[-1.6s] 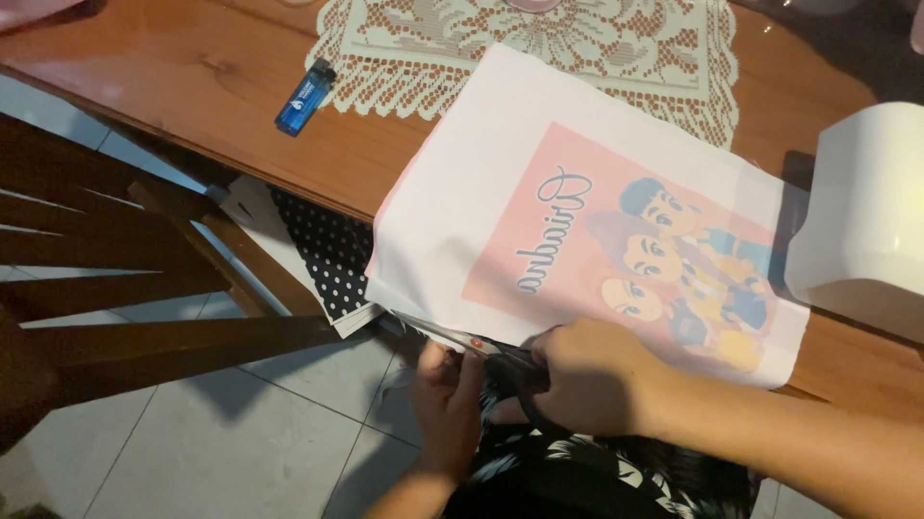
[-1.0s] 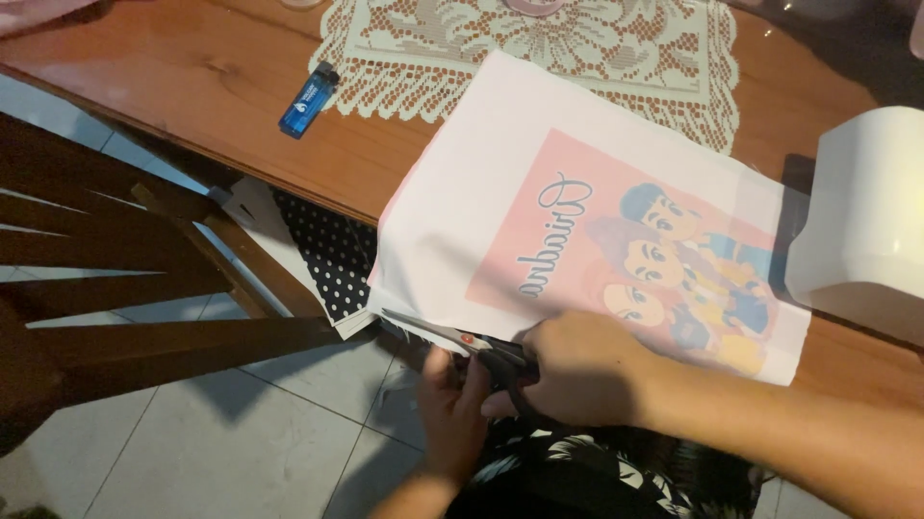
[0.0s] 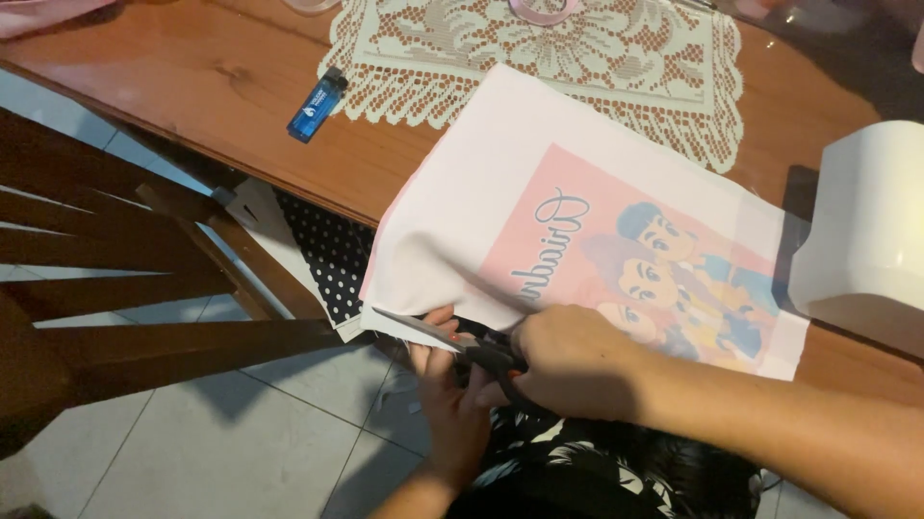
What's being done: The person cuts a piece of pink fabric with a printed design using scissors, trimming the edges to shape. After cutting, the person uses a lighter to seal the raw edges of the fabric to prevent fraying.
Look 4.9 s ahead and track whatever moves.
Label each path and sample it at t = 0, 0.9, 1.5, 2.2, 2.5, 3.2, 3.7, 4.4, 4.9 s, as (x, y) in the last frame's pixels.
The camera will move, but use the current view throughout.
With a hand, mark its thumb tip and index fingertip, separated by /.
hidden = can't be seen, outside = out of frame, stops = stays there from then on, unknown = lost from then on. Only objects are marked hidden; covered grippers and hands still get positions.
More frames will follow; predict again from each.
pink fabric with printed design: (577, 235) (568, 231) (567, 230) (566, 227) (567, 228) (566, 228) (567, 227) (562, 232) (608, 253)
scissors with black and orange handles: (474, 347) (466, 337) (454, 330) (448, 328) (446, 324) (444, 326) (442, 328) (444, 328) (491, 401)
left hand: (478, 351)/(479, 341) (379, 314)/(388, 291) (386, 312)/(395, 292) (387, 315)/(399, 303) (389, 316)/(399, 308) (377, 312)/(385, 330) (381, 318)/(388, 335) (403, 338)/(404, 345) (381, 178)/(406, 174)
right hand: (483, 401)/(530, 381) (480, 396)/(523, 376) (465, 388)/(511, 370) (456, 386)/(509, 361) (458, 383)/(492, 359) (450, 392)/(518, 361) (448, 391)/(509, 360) (460, 384)/(513, 347) (534, 441)/(559, 386)

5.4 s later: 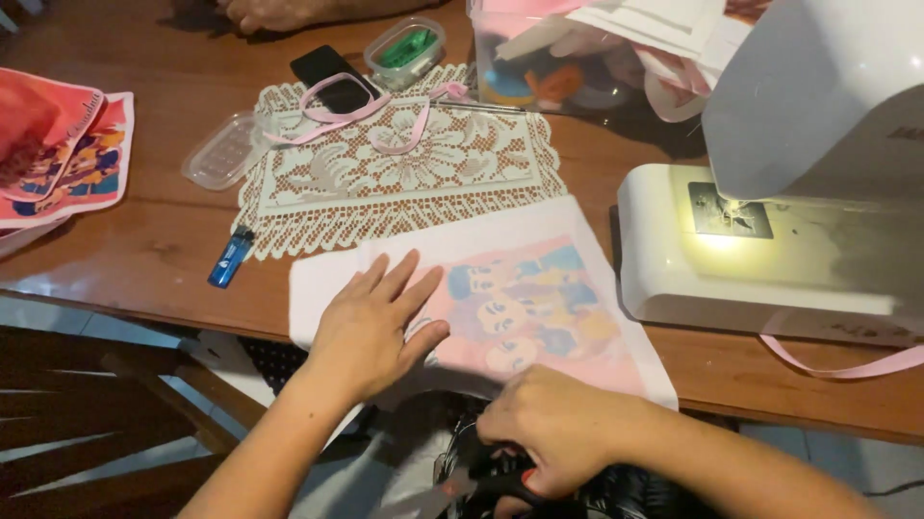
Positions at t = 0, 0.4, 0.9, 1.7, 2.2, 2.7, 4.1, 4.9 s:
pink fabric with printed design: (484, 303) (447, 283) (425, 238) (425, 255) (422, 252) (420, 250) (426, 256) (426, 261)
scissors with black and orange handles: (465, 484) (447, 279) (402, 291) (606, 502) (603, 471) (596, 472) (530, 464) (528, 463)
left hand: (444, 328)/(437, 271) (431, 350)/(371, 318) (435, 332)/(434, 268) (398, 392)/(413, 394) (498, 415)/(504, 410) (483, 451)/(467, 411) (474, 433)/(473, 444) (489, 440)/(465, 469)
right hand: (498, 515)/(513, 454) (453, 324)/(499, 290) (449, 328)/(451, 258) outside/(605, 518) outside/(631, 515) outside/(630, 504) outside/(578, 511) outside/(579, 514)

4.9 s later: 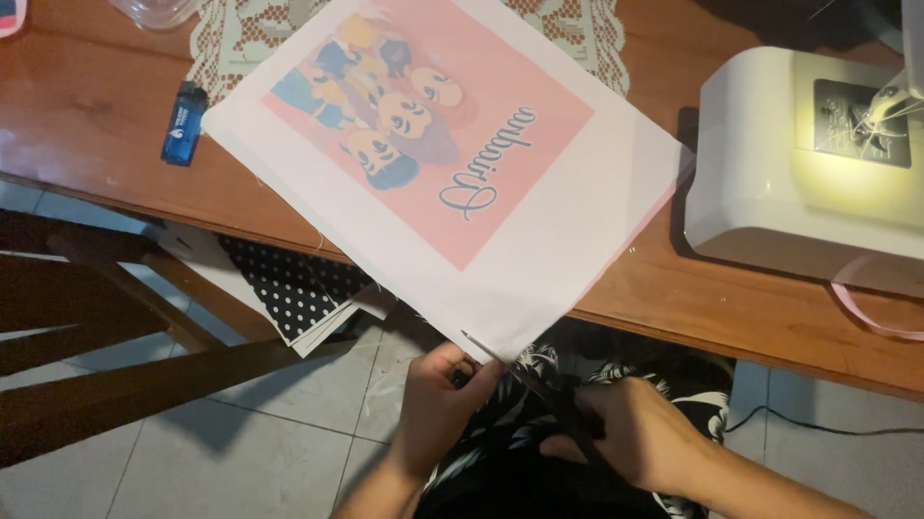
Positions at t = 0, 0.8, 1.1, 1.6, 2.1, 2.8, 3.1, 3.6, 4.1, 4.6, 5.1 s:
pink fabric with printed design: (448, 151) (452, 162) (456, 168) (457, 173) (459, 181) (464, 184) (463, 187) (461, 192) (462, 196) (465, 202) (466, 203)
left hand: (504, 364)/(475, 391) (479, 356)/(460, 380) (484, 361)/(478, 380) (498, 370)/(493, 382) (512, 373)/(492, 393) (489, 367)/(485, 378) (491, 365)/(486, 382) (504, 372)/(501, 368) (511, 377)/(513, 359) (472, 366)/(460, 384) (474, 363)/(470, 374)
right hand: (545, 449)/(592, 443) (544, 455)/(602, 440) (534, 456)/(568, 425) (536, 454)/(568, 419) (535, 449)/(576, 422) (540, 454)/(567, 418) (549, 449)/(605, 432) (547, 444)/(603, 428) (542, 437)/(596, 420) stops

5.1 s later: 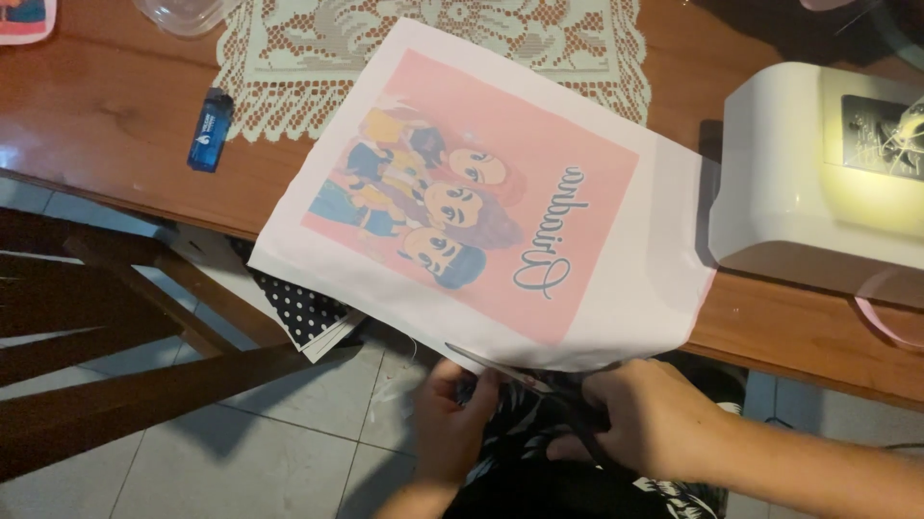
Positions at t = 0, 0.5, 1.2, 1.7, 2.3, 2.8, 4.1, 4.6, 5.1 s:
pink fabric with printed design: (485, 212) (491, 213) (495, 217) (503, 220) (509, 225) (510, 227) (510, 224) (516, 225) (519, 231)
scissors with black and orange handles: (549, 389) (541, 382) (537, 383) (528, 377) (523, 374) (509, 374) (488, 368) (481, 365) (492, 368)
left hand: (492, 372)/(488, 383) (505, 374)/(501, 370) (467, 372)/(465, 365) (477, 364)/(477, 374) (489, 367)/(489, 368) (490, 368)/(488, 372) (449, 365)/(458, 371) (458, 370)/(461, 372) (418, 358)/(428, 335)
right hand: (557, 457)/(612, 433) (558, 449)/(606, 424) (554, 449)/(604, 423) (543, 448)/(586, 421) (539, 440)/(588, 415) (522, 437)/(580, 405) (504, 435)/(544, 395) (498, 429)/(549, 391) (507, 433)/(548, 405)

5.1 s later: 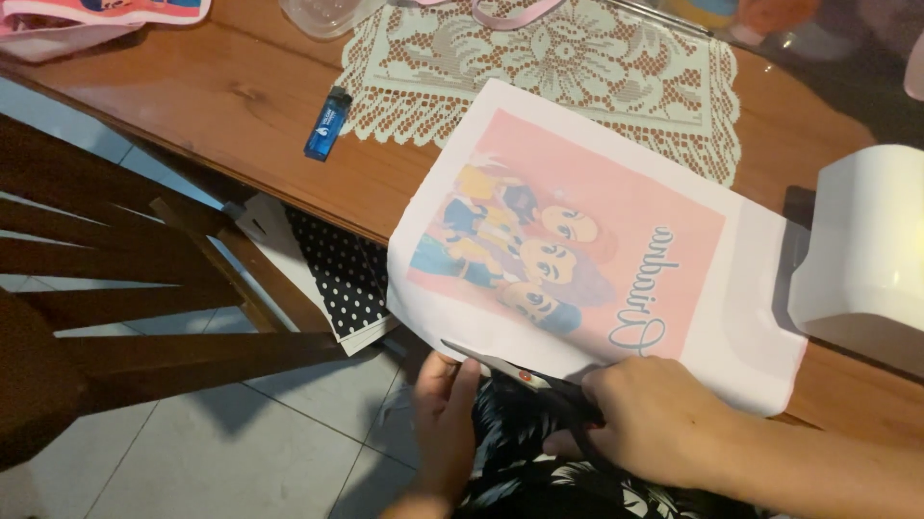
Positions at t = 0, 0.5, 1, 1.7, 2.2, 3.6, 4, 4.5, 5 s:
scissors with black and orange handles: (541, 382) (531, 380) (517, 374) (515, 370) (508, 369) (467, 360) (458, 359) (447, 357) (474, 372)
left hand: (471, 360)/(482, 340) (471, 362)/(476, 345) (473, 365)/(486, 359) (435, 350)/(446, 326) (439, 353)/(445, 326) (440, 359)/(453, 354) (443, 360)/(452, 365) (452, 360)/(459, 371) (419, 371)/(403, 353)
right hand: (551, 448)/(592, 428) (545, 447)/(589, 420) (529, 443)/(580, 412) (525, 443)/(572, 409) (522, 433)/(571, 404) (482, 425)/(529, 385) (474, 415)/(521, 388) (460, 420)/(498, 377) (495, 429)/(529, 383)

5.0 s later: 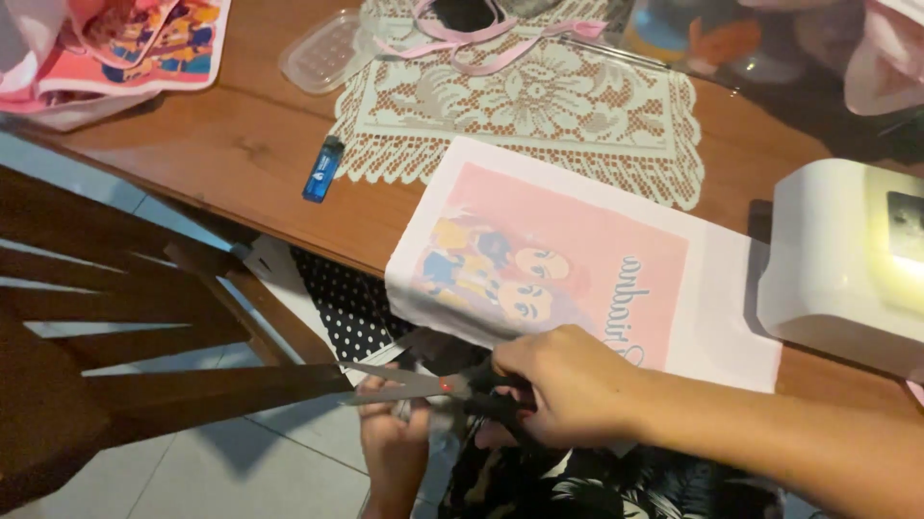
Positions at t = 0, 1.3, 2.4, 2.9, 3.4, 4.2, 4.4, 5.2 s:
pink fabric with printed design: (577, 271) outside (562, 214) (571, 229) (581, 223) stops
scissors with black and orange handles: (462, 385) (818, 302) (651, 98) (676, 90) (683, 101) stops
blue lighter: (323, 170) (323, 170) (323, 170) (323, 170) (323, 170) (323, 170) (323, 170) (538, 379)
left hand: (418, 392)/(403, 376) outside (571, 279)/(556, 223) (556, 277)/(551, 227) (334, 174)/(311, 164) (364, 313)/(355, 340) (303, 247)/(302, 242) (531, 390)/(535, 362)
right hand: (488, 442)/(518, 396) (785, 378)/(797, 334) (691, 117)/(694, 102) (698, 123)/(712, 96) (586, 354)/(602, 272) (598, 359)/(613, 274) (598, 360)/(614, 274) (603, 470)/(598, 375)

